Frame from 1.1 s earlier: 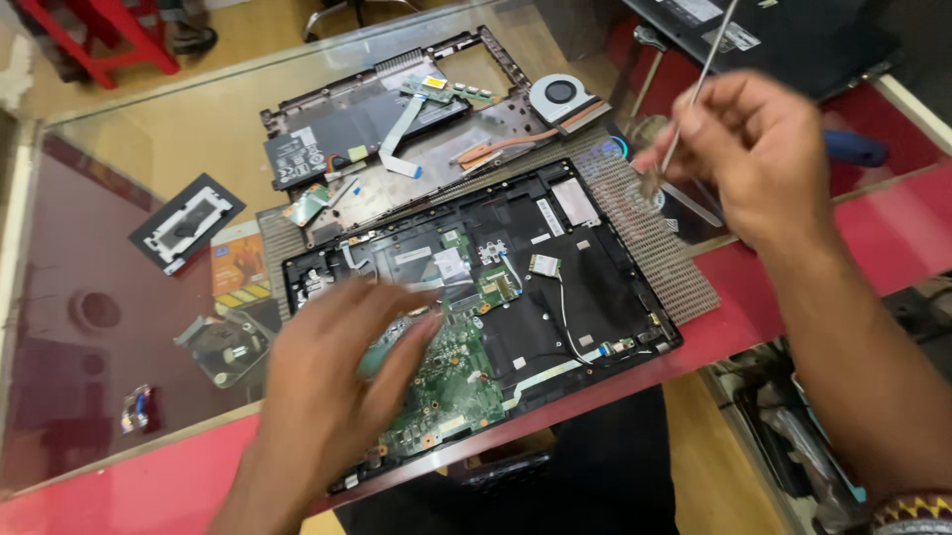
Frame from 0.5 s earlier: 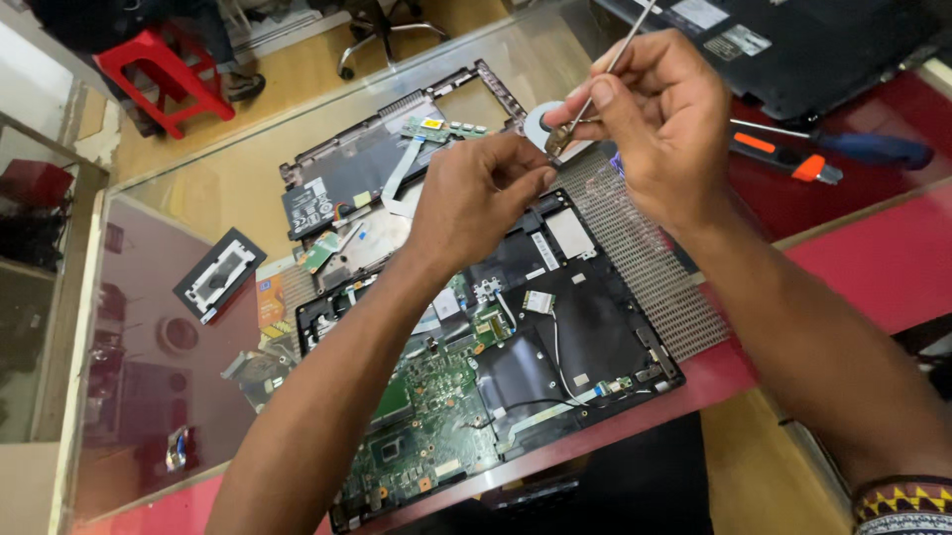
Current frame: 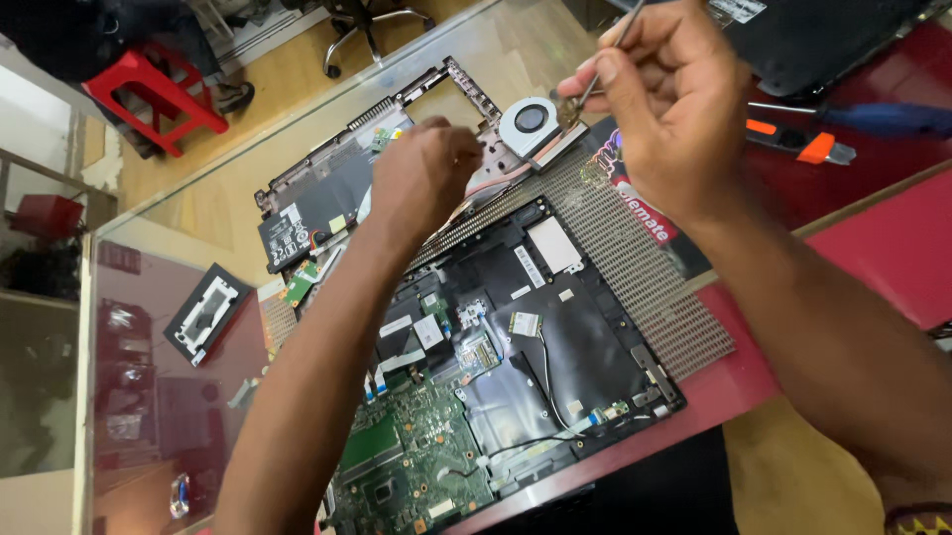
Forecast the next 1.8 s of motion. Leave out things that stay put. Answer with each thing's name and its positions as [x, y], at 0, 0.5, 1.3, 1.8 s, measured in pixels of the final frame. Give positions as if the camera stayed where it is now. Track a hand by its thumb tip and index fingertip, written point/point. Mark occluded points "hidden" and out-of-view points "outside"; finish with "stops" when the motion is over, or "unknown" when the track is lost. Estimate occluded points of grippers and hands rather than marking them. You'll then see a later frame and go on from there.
screwdriver with black and blue handle: [614, 45] [618, 38] [388, 280] [259, 469]
left hand: [474, 149]/[480, 165] [474, 178]/[469, 178] [291, 476]/[308, 435] outside
right hand: [600, 52]/[608, 50] [596, 67]/[602, 60] [376, 271]/[390, 211] [225, 478]/[261, 433]

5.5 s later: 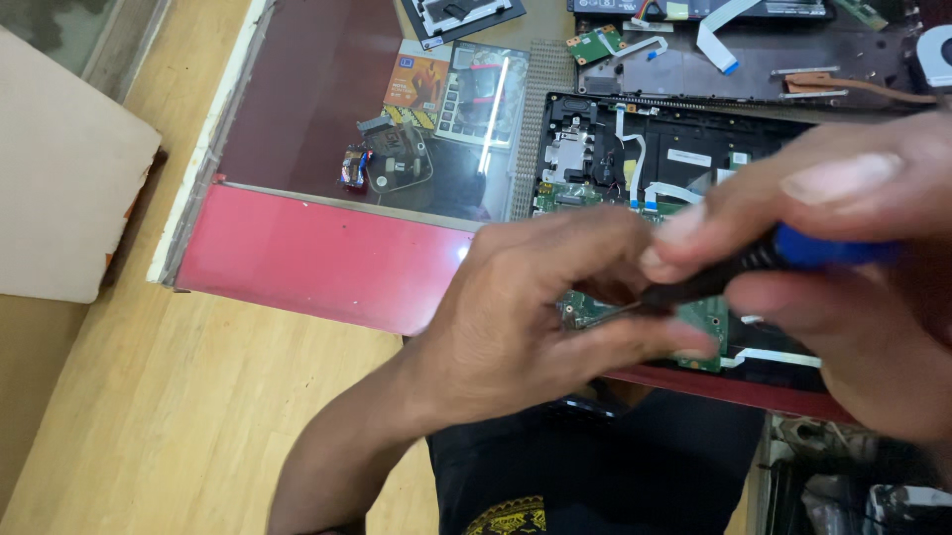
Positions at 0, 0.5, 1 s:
left hand: [692, 360]/[668, 297] [647, 320]/[617, 299] [618, 328]/[609, 308]

